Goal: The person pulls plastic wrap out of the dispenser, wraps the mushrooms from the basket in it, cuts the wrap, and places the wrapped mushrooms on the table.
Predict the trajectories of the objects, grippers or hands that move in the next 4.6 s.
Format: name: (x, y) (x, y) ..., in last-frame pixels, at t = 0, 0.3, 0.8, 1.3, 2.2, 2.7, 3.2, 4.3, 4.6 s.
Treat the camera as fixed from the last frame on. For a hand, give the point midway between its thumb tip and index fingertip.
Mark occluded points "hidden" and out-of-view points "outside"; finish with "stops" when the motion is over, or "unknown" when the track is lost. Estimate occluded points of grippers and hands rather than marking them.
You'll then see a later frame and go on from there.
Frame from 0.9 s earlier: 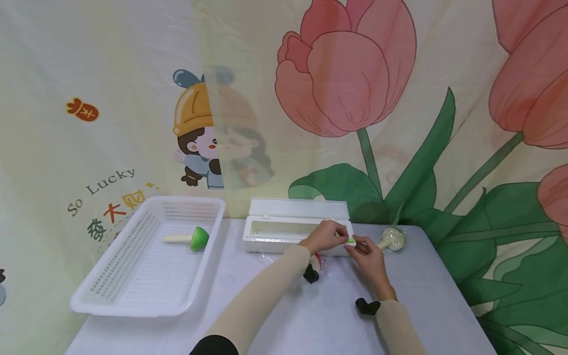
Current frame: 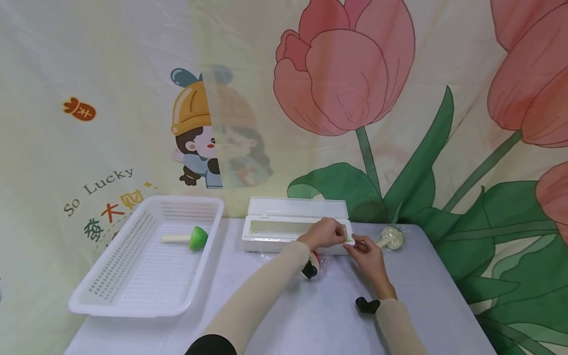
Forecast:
green sliding cutter: (348, 241) (343, 241) (329, 239) (321, 239) (306, 240) (302, 238) (284, 237) (256, 235) (248, 235)
left hand: (342, 241) (337, 241) (326, 240) (328, 241) (304, 240) (299, 240) (282, 239) (252, 237) (243, 236)

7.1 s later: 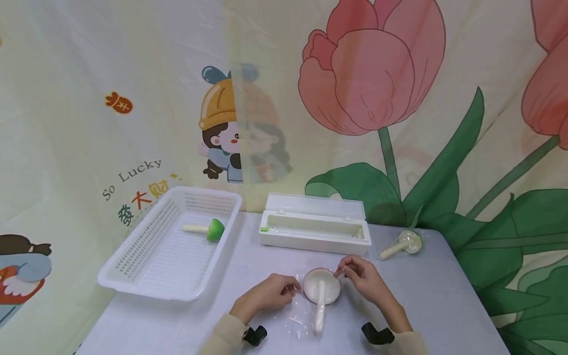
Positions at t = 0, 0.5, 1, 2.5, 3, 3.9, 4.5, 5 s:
red-capped toy mushroom: (321, 290) (319, 287) (316, 286) (308, 278) stops
clear plastic wrap sheet: (311, 298) (309, 282) (311, 282) (307, 276) (308, 279) (304, 282) stops
left hand: (293, 296) (310, 314) (296, 298) (289, 290) (288, 291) (285, 293) (283, 290) (280, 290)
right hand: (339, 270) (339, 271) (335, 271) (324, 272) (328, 274) (309, 278) (307, 272) (308, 271)

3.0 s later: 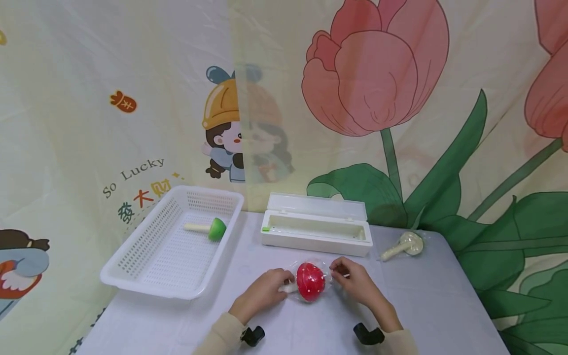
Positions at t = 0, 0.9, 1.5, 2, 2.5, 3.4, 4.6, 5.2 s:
red-capped toy mushroom: (308, 282) (306, 282) (304, 279) (306, 280) (305, 275) (309, 271) (309, 269) (317, 271)
left hand: (289, 291) (286, 293) (284, 290) (281, 290) (283, 284) (283, 280) (284, 280) (291, 277)
right hand: (329, 274) (310, 278) (308, 272) (310, 271) (312, 269) (320, 268) (322, 273) (330, 272)

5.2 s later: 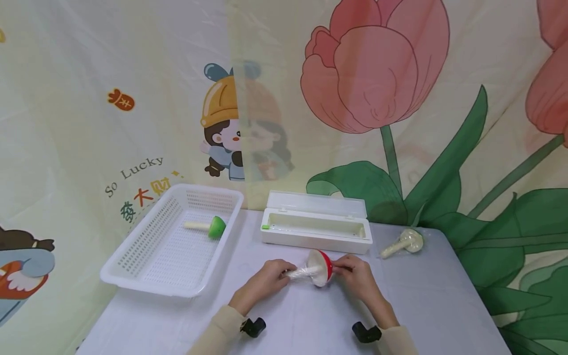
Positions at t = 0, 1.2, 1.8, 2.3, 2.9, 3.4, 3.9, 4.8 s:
red-capped toy mushroom: (317, 269) (352, 269) (383, 269) (398, 267) (412, 263) (419, 262) (422, 263) (415, 265)
clear plastic wrap sheet: (316, 270) (351, 270) (382, 270) (397, 267) (411, 264) (418, 263) (421, 264) (415, 265)
left hand: (291, 276) (328, 280) (359, 279) (372, 282) (387, 279) (397, 284) (394, 284) (338, 254)
right hand: (330, 270) (369, 267) (403, 270) (419, 268) (434, 264) (442, 264) (446, 260) (412, 238)

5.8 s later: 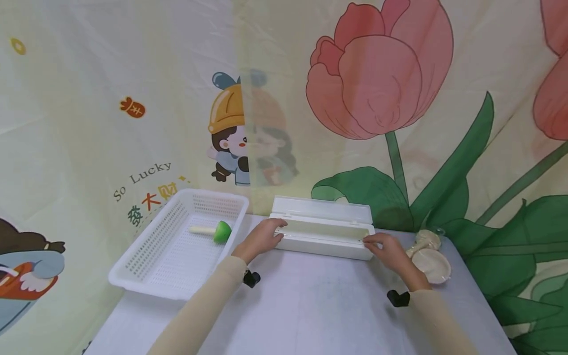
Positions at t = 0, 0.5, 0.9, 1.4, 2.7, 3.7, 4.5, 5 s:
clear plastic wrap sheet: (323, 237) (323, 236) (322, 236) (322, 234) (325, 226) stops
left hand: (283, 232) (279, 236) (279, 234) (281, 236) (280, 217) stops
right hand: (363, 244) (362, 243) (361, 241) (363, 235) (370, 226) (371, 229) (371, 232) (373, 228)

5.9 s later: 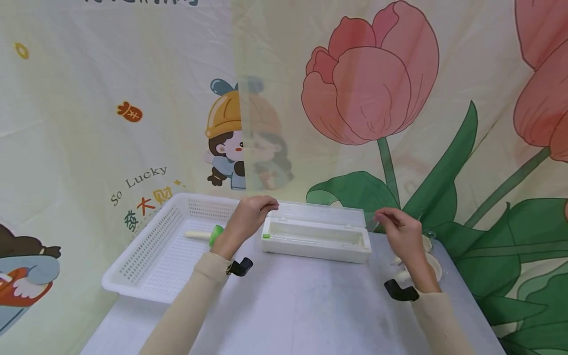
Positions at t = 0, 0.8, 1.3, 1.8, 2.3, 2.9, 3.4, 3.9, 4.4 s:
clear plastic wrap sheet: (323, 220) (326, 213) (329, 215) (321, 258) (317, 295) (314, 298) (312, 298) (312, 299) (312, 305)
left hand: (276, 208) (275, 195) (274, 196) (270, 261) (268, 314) (269, 335) (266, 331) (239, 274) (200, 208)
right hand: (377, 215) (383, 204) (390, 209) (378, 263) (361, 310) (350, 332) (347, 335) (348, 342) (353, 324)

